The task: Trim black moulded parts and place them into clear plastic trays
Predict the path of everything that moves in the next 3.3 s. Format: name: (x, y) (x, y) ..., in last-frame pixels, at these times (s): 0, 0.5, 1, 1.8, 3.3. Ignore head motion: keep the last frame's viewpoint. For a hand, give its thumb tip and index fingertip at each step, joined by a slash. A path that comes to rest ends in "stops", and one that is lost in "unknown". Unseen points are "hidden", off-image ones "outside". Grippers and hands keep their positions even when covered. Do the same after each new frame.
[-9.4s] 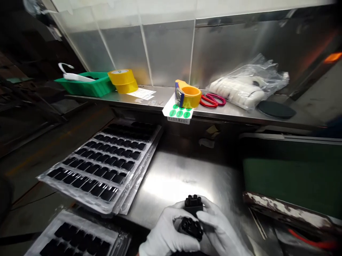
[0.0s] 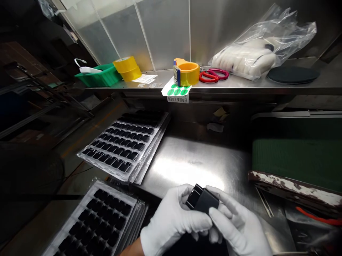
black moulded part: (203, 201) (209, 208) (210, 204) (199, 195) (189, 183)
left hand: (221, 232)/(217, 218) (227, 236)/(218, 233) (207, 194)/(205, 212) (190, 179)/(194, 201) (175, 172)/(185, 188)

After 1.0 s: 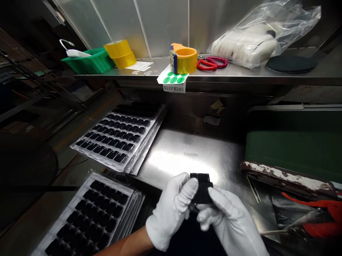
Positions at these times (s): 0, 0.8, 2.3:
black moulded part: (201, 188) (191, 180) (182, 170)
left hand: (198, 179)/(196, 196) (182, 165)/(186, 186) (168, 160)/(178, 175)
right hand: (207, 188)/(196, 194) (201, 174)/(188, 183) (189, 168)/(176, 175)

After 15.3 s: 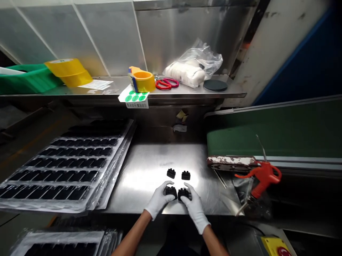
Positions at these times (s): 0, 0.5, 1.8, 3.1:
black moulded part: (170, 192) outside hidden hidden
black moulded part: (184, 194) outside hidden hidden
left hand: (176, 199)/(175, 186) outside unknown
right hand: (183, 198)/(183, 185) outside outside outside

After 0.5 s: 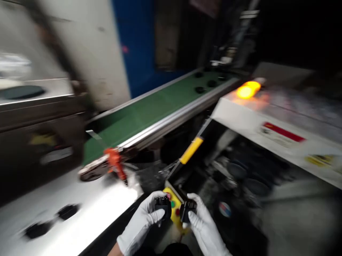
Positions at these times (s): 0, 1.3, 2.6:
left hand: (167, 210)/(168, 196) (253, 177)/(247, 166) (252, 183)/(245, 174)
right hand: (192, 209)/(191, 196) (237, 153)/(231, 158) (225, 164)/(228, 169)

